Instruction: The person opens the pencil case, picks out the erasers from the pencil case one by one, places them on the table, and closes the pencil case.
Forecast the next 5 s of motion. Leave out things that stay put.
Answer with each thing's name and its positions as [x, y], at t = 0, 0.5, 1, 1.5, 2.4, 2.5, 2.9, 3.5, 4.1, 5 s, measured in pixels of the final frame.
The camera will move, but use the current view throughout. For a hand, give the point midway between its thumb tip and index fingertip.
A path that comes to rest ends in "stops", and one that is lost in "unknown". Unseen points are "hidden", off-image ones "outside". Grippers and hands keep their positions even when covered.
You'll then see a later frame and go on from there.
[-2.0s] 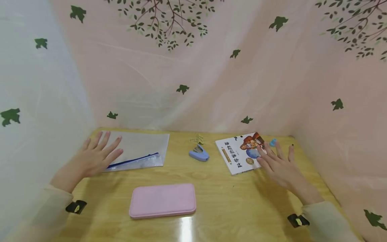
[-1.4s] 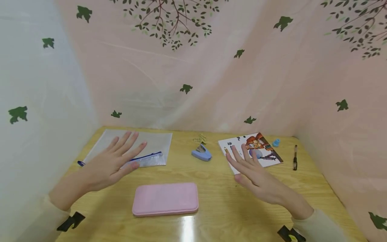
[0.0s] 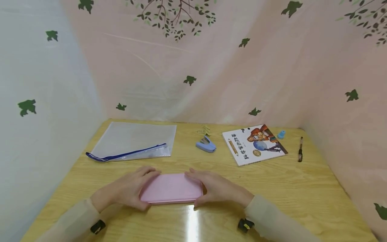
pink pencil case: [172, 188] [172, 188] [172, 187] [172, 187] [175, 179] [176, 175] stops
left hand: [157, 188] [155, 187] [157, 188] [156, 186] [152, 172] stops
right hand: [189, 189] [190, 189] [190, 189] [191, 187] [202, 161] [204, 158] [205, 154] [208, 158] [198, 172] [194, 177]

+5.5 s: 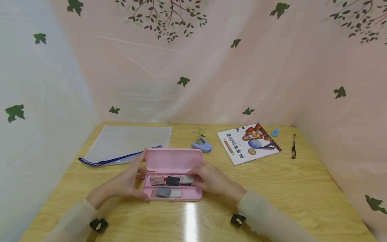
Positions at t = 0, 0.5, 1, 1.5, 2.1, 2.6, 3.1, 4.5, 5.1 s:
light beige eraser: [187, 179] [206, 174] [227, 175] stops
right hand: [191, 179] [209, 173] [229, 175] [228, 176] [229, 174] [221, 163] [191, 171] [176, 181] [177, 179]

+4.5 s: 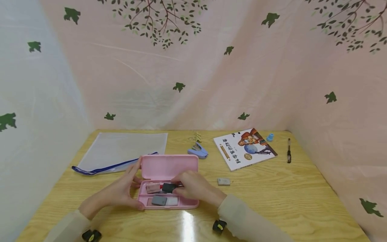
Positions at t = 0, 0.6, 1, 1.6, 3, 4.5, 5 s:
black eraser: [169, 188] [171, 188] [174, 184] [211, 177] [243, 179] stops
right hand: [172, 188] [173, 186] [176, 186] [214, 177] [245, 179] [238, 170] [202, 169]

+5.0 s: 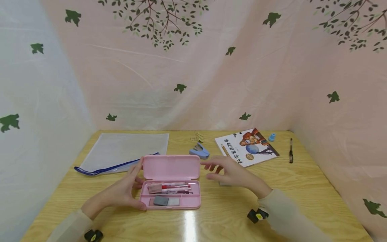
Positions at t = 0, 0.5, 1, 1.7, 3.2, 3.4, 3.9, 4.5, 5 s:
pink eraser: [155, 188] [155, 188] [155, 188] [154, 188] [155, 188] [159, 187] [189, 177] [247, 169] [262, 176]
right hand: [204, 170] [169, 180] [157, 186] [157, 188] [159, 187] [163, 187] [192, 178] [249, 170] [265, 176]

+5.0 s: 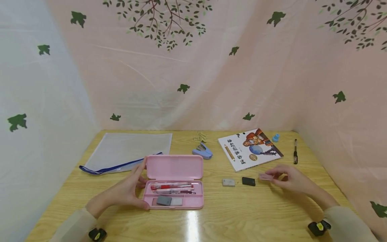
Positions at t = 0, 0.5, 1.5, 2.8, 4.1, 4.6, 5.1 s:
right hand: [269, 177] [269, 180] [264, 172] [169, 199] [164, 201] stops

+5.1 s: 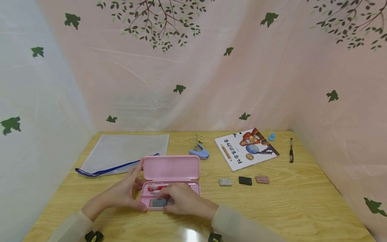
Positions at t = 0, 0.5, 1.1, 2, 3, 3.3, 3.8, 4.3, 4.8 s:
dark gray eraser: [160, 202] [162, 199] [197, 186] [227, 193] stops
right hand: [160, 204] [165, 199] [202, 185] [230, 191] [232, 183] [221, 179] [183, 195] [173, 201] [173, 202]

